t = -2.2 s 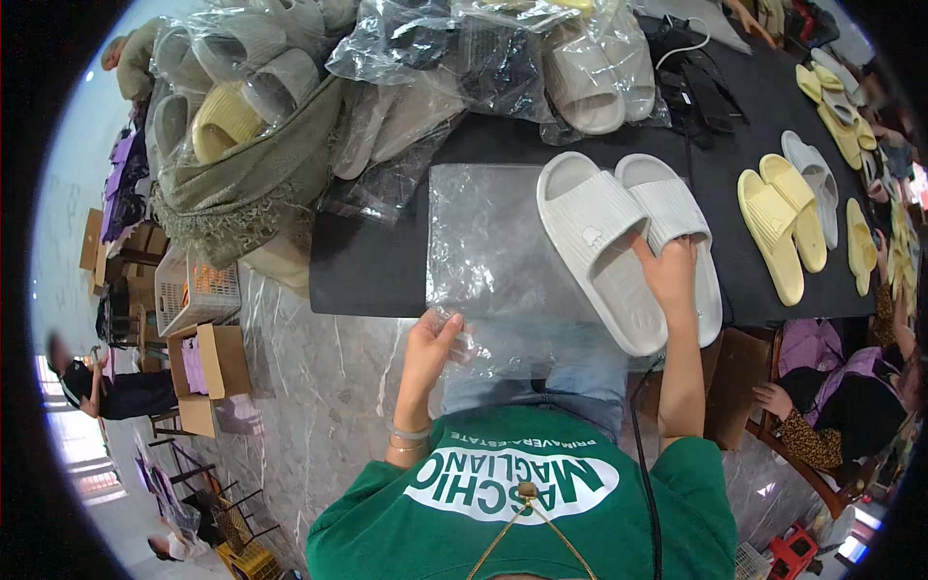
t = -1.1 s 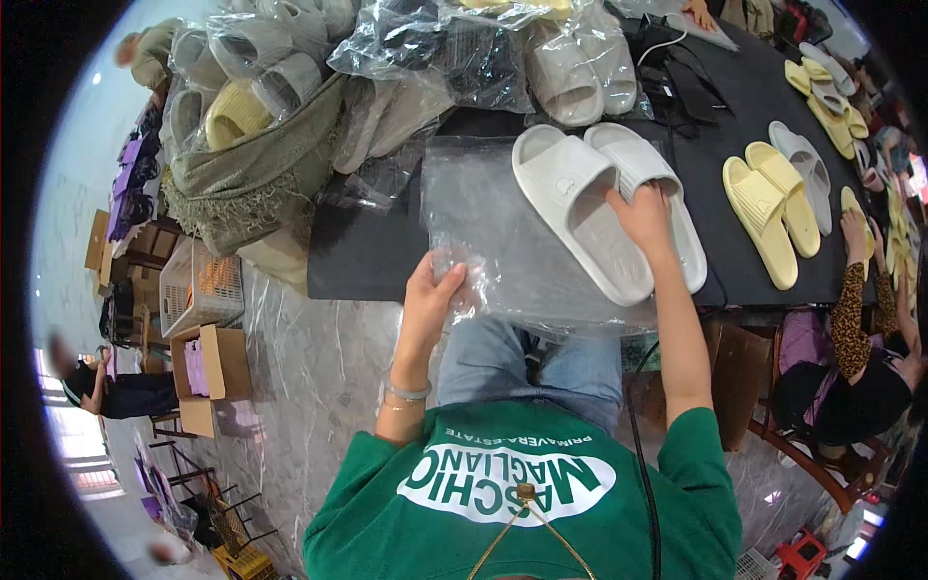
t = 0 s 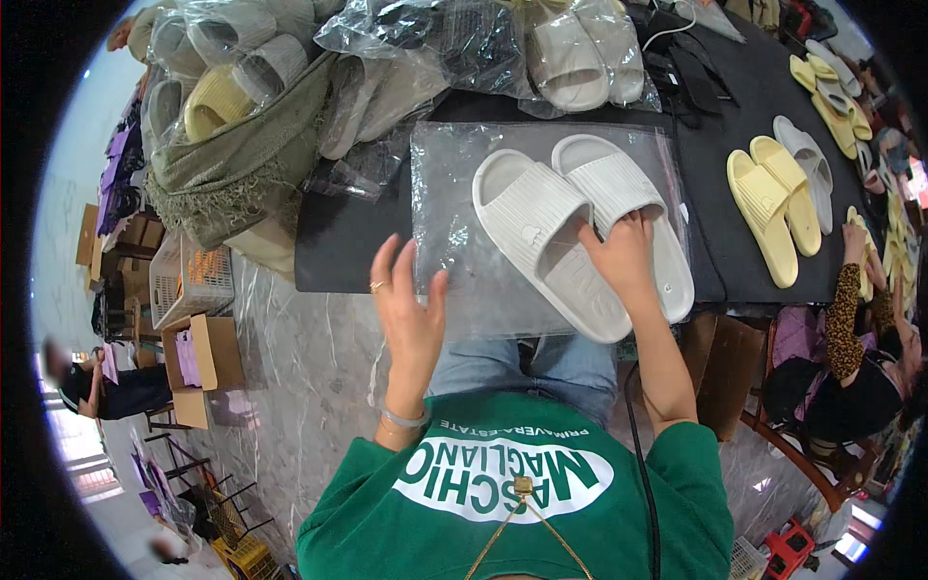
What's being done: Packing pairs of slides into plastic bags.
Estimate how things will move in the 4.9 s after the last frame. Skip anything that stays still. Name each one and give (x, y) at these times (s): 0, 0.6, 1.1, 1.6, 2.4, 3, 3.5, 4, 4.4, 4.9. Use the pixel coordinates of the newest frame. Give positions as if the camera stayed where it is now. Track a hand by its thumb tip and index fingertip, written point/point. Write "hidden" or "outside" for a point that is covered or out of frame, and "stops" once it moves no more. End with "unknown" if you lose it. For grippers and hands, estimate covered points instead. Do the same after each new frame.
pair of light grey slides: (583, 229) (590, 227) (727, 225) (761, 203) stops
pair of yellow slides: hidden outside outside outside outside outside (568, 93) (605, 153) stops
clear plastic bag: hidden outside outside outside outside outside (572, 110) (619, 189) stops
bagged pair of black slides: (428, 36) (428, 36) (428, 36) (428, 36) (428, 36) (428, 36) (428, 36) (428, 36) (443, 56) outside
left hand: (440, 274)/(412, 242) (470, 236)/(450, 202) (469, 235)/(446, 201) (482, 235)/(454, 203) (478, 237)/(453, 201) outside (670, 224)/(698, 206) (436, 200)/(403, 195) (430, 134)/(432, 136) (390, 9)/(376, 16)
right hand: (580, 227)/(599, 199) (594, 229)/(607, 198) (744, 208)/(743, 196) (783, 194)/(803, 193) (603, 177)/(598, 171) (595, 173)/(590, 168) (596, 184)/(604, 160) (595, 187)/(603, 161) (621, 183)/(628, 160) (607, 190)/(605, 173)

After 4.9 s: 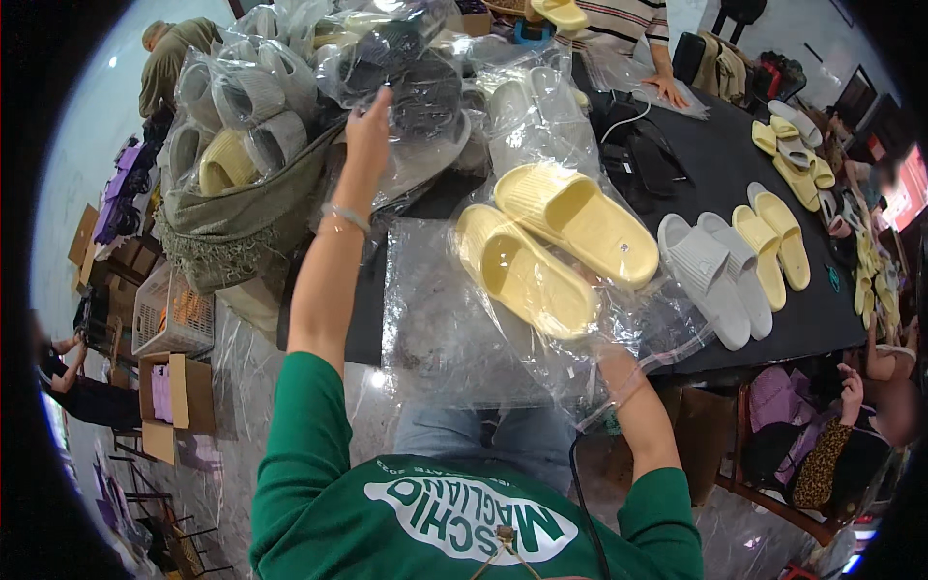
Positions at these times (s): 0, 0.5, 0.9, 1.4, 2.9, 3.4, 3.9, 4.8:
pair of yellow slides: (554, 249) (555, 255) (546, 266) (499, 311) (492, 314) (492, 314) (565, 289) (478, 306)
clear plastic bag: (573, 278) (574, 282) (565, 282) (516, 304) (516, 307) (480, 305) stops
bagged pair of black slides: (399, 72) (431, 83) stops
left hand: (385, 103)/(373, 106) (485, 183)/(475, 183) (496, 202)/(493, 225) (407, 295)/(414, 306) (448, 287)/(429, 254) (447, 286)/(428, 252) (454, 290)/(431, 256) (448, 306)/(444, 268)
right hand: (567, 276)/(563, 261) (568, 296)/(565, 268) (573, 290)/(578, 265) (598, 249)/(598, 232) (630, 260)/(641, 263) (526, 328)/(511, 272) (581, 288)/(566, 268) (494, 287)/(511, 289)

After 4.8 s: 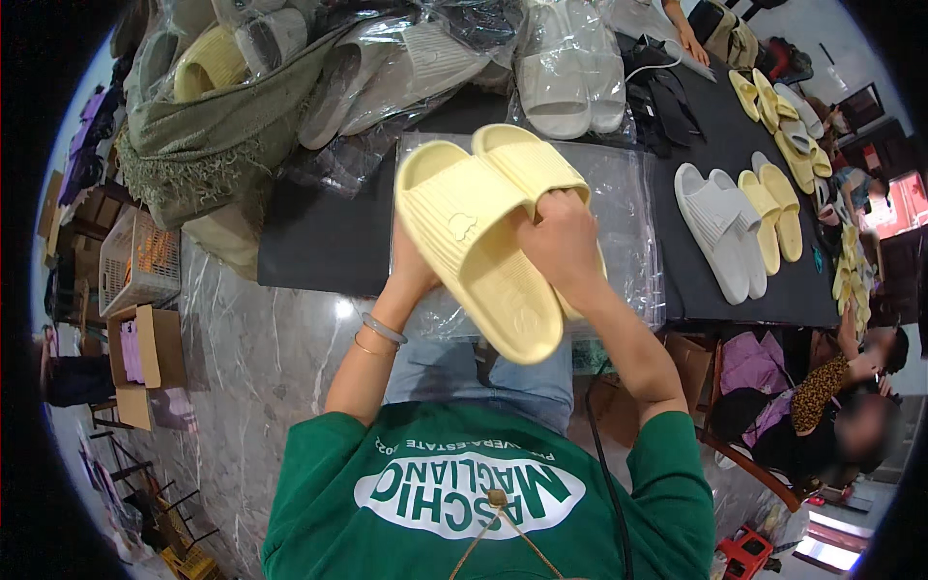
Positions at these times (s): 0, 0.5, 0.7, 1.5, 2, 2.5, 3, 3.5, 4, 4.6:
pair of yellow slides: (500, 232) (591, 230) (593, 230) (590, 231) (587, 231) (587, 230) (528, 260) (568, 247) (762, 188) (779, 196)
clear plastic bag: (558, 239) (558, 239) (558, 239) (512, 238) (524, 237) stops
left hand: (461, 231)/(456, 188) (465, 219)/(445, 179) (471, 212)/(460, 171) (412, 124)/(396, 139) (445, 207)/(423, 163) (447, 250)/(431, 208) stops
right hand: (521, 211)/(538, 216) (594, 210)/(607, 217) (595, 211)/(609, 217) (595, 211)/(607, 218) (590, 209)/(604, 213) (591, 213)/(599, 225) (519, 255)/(534, 240) (564, 243)/(579, 239) (774, 192)/(778, 191) (693, 254)/(709, 231)

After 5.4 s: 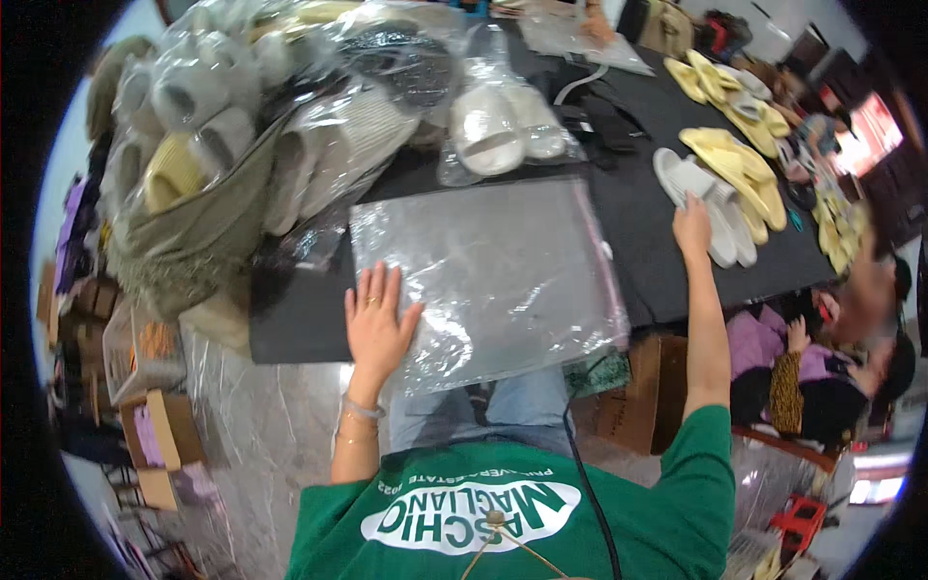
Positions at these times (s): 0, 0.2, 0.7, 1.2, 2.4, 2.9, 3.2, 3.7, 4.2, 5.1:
pair of off-white slides: (336, 152) (336, 152) (336, 152) (335, 151) (382, 221) (394, 231) (422, 252) (452, 269) (452, 269) (450, 294)
clear plastic bag: (331, 174) (331, 174) (331, 174) (327, 169) (423, 259) (441, 262) (492, 260) (494, 269) (494, 269) (485, 289)
left hand: (417, 306)/(395, 270) (420, 306)/(398, 269) (417, 303)/(388, 267) (291, 229)/(291, 232) (343, 332)/(334, 332) (386, 321)/(397, 330) (473, 344)/(495, 335) (394, 323)/(368, 293) (382, 331)/(354, 308) (385, 337)/(355, 311)
right hand: (680, 212)/(685, 193) (607, 203)/(603, 188) (521, 234)/(515, 227) (516, 236)/(509, 228) (516, 246)/(507, 228) (521, 237)/(513, 224) (521, 237)/(514, 227) (542, 221)/(534, 216) (601, 295)/(592, 285) (502, 313)/(497, 293)

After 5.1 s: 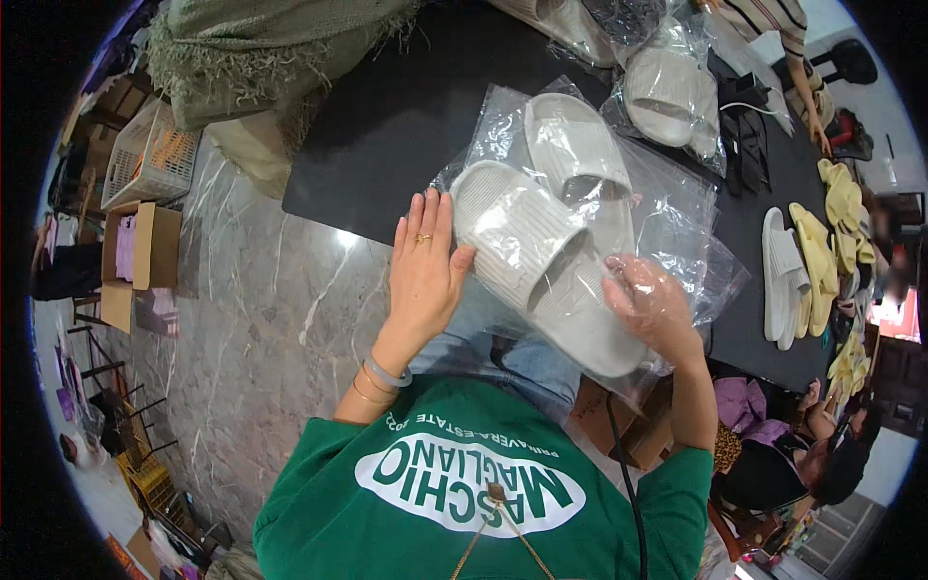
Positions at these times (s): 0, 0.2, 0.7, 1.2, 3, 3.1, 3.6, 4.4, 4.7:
pair of off-white slides: (558, 232) (564, 242) (551, 223) (635, 268) (812, 378) (802, 357) (554, 245) (619, 246) (630, 250)
left hand: (468, 246)/(443, 199) (468, 250)/(443, 201) (468, 253)/(444, 205) (465, 253)/(444, 204) (496, 332)/(516, 303) (507, 332)/(524, 289) (506, 260)/(506, 224) (533, 183)/(523, 138) (532, 181)/(523, 138)
right hand: (612, 284)/(613, 261) (615, 286)/(615, 265) (559, 235)/(564, 183) (654, 294)/(642, 247) (794, 278)/(795, 260) (800, 330)/(802, 307) (576, 256)/(581, 218) (636, 256)/(655, 231) (662, 269)/(677, 240)

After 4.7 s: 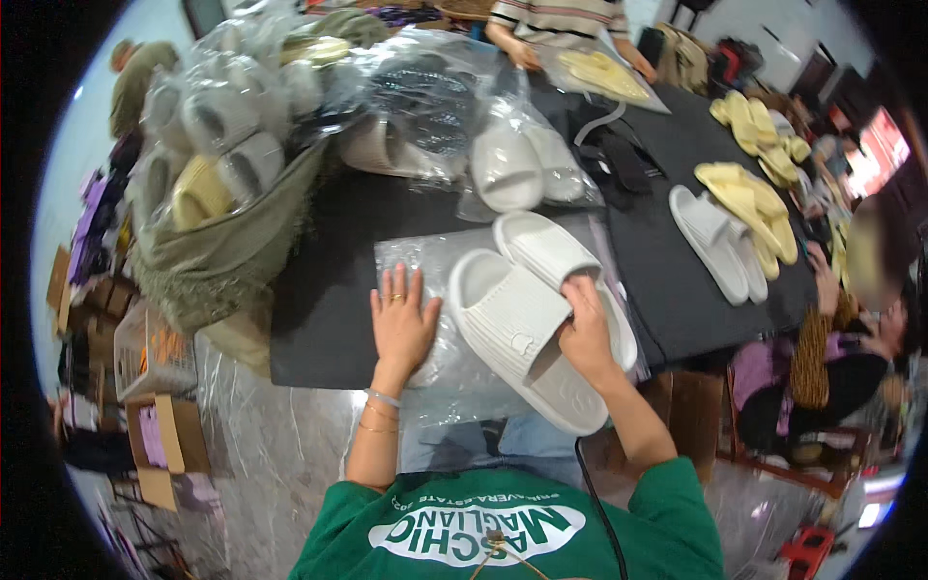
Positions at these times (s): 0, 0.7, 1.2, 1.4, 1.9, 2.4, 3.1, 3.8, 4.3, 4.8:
pair of off-white slides: (541, 315) (683, 284) (701, 261) stops
bagged pair of grey slides: (235, 141) (235, 141) (235, 141) (235, 141) (235, 141) (235, 141) (232, 148) (267, 59) (410, 31) (410, 54)
right hand: (564, 316)/(561, 287) (699, 274)/(698, 264) (718, 260)/(722, 242) (708, 240)/(709, 216) (461, 237)/(458, 233) (452, 259)/(455, 260) (449, 261)/(452, 264) (453, 256)/(456, 254) (459, 256)/(464, 258) (457, 256)/(465, 259)

